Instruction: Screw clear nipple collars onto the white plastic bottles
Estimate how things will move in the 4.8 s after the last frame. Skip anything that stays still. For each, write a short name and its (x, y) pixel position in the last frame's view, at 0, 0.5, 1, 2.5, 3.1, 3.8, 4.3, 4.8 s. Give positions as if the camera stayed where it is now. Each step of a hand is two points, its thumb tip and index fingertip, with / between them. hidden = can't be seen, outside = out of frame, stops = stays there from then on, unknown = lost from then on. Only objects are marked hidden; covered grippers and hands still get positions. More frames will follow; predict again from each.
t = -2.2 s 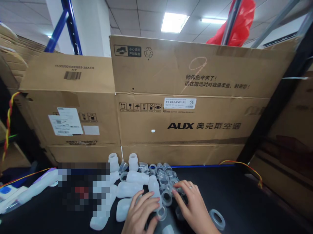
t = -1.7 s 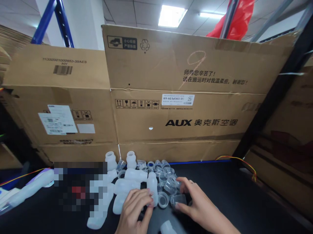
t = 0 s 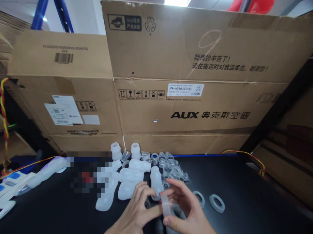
white plastic bottle: (175, 219) (175, 219) (167, 213) (150, 214) (150, 214) (142, 218) (146, 209) (142, 219)
clear nipple collar: (166, 205) (172, 196) (177, 181) (169, 209) (167, 213) (163, 216) (168, 209) (166, 217)
left hand: (169, 232)/(168, 203) (162, 213)/(169, 204) (158, 216)/(165, 196) (163, 228)/(161, 208) (152, 216)/(149, 204) (152, 205)/(150, 213) (156, 215)/(150, 201) (155, 207)/(156, 219)
right hand: (166, 225)/(166, 182) (172, 205)/(172, 171) (172, 189)/(172, 177) (167, 231)/(166, 201) (167, 230)/(160, 206) (171, 233)/(161, 222) (166, 222)/(163, 200) (171, 232)/(163, 215)

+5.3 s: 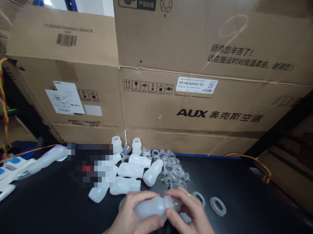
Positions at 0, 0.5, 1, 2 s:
white plastic bottle: (151, 209) (148, 199) (151, 203) (152, 208)
clear nipple collar: (171, 205) (181, 227) (174, 196) (169, 199)
left hand: (159, 224)/(152, 196) (154, 209)/(149, 190) (157, 212)/(152, 190) (161, 215)/(156, 192)
right hand: (166, 212)/(166, 196) (180, 201)/(179, 218) (178, 183)/(174, 185) (170, 211)/(166, 192)

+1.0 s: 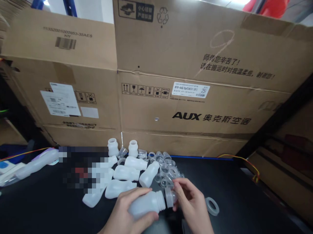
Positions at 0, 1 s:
right hand: (173, 184)/(170, 186) (165, 212)/(162, 193)

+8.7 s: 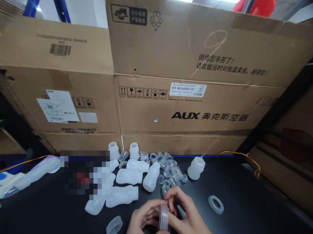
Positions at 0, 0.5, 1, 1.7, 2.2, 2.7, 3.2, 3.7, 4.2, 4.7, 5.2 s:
white plastic bottle: (122, 196) (122, 196) (122, 196) (139, 194) (164, 215) (159, 223) (161, 228) (156, 225) outside (152, 220) (158, 227)
clear nipple collar: (164, 218) outside (179, 206) (176, 181) (168, 204) (165, 218) (166, 223) (167, 217) (166, 226) (165, 207) (170, 221)
right hand: (160, 213)/(164, 206) outside/(157, 210) (174, 201)/(165, 192) (181, 183)/(175, 173) (174, 221)/(166, 199) (177, 232)/(166, 215) outside/(161, 218) outside/(161, 211) outside/(163, 210) outside outside/(169, 222)

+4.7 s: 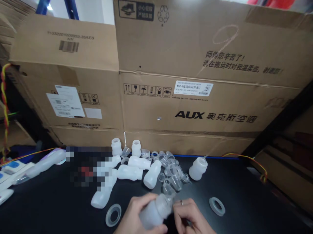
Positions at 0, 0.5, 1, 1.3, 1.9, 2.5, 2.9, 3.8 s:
white plastic bottle: (152, 215) (157, 222) (157, 216) (160, 210) (215, 173) (209, 171) stops
clear nipple collar: (164, 204) (170, 218) (168, 209) (172, 205) (231, 170) (213, 163) stops
clear collar ring: hidden hidden hidden hidden (175, 221) (162, 212) (160, 204) (158, 210)
left hand: (163, 228)/(160, 205) outside/(164, 214) (163, 232)/(163, 195) (159, 208)/(165, 190) (177, 229)/(175, 219) (165, 218)/(160, 213) (157, 209)/(157, 210) (153, 216)/(160, 208)
right hand: (178, 232)/(179, 232) (165, 230)/(168, 218) (164, 210)/(167, 208) (167, 198)/(168, 202) (227, 169)/(238, 165) (210, 161)/(215, 158) (208, 163)/(211, 160) (183, 182)/(180, 175)

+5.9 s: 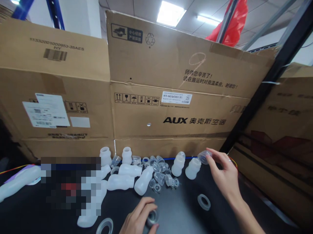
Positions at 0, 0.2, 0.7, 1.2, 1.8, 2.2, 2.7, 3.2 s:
clear collar ring: (152, 217) (153, 216) hidden hidden (152, 213) (149, 205) (145, 199) (145, 199)
clear collar ring: (204, 202) (204, 202) (204, 202) (204, 202) (203, 209) (162, 208) (156, 204) (151, 204)
clear dome cap: (204, 157) (201, 158) (197, 161) (197, 157) (198, 155) stops
clear silicone nipple: (175, 183) (175, 183) (175, 183) (175, 183) (175, 183) (176, 183) (177, 182) (180, 177)
right hand: (206, 156)/(205, 151) (203, 156)/(201, 151) (191, 166)/(197, 155) (189, 163)/(198, 152) (199, 201)/(199, 197) (167, 194)/(163, 183) (175, 187)/(175, 180) (180, 170)/(181, 177)

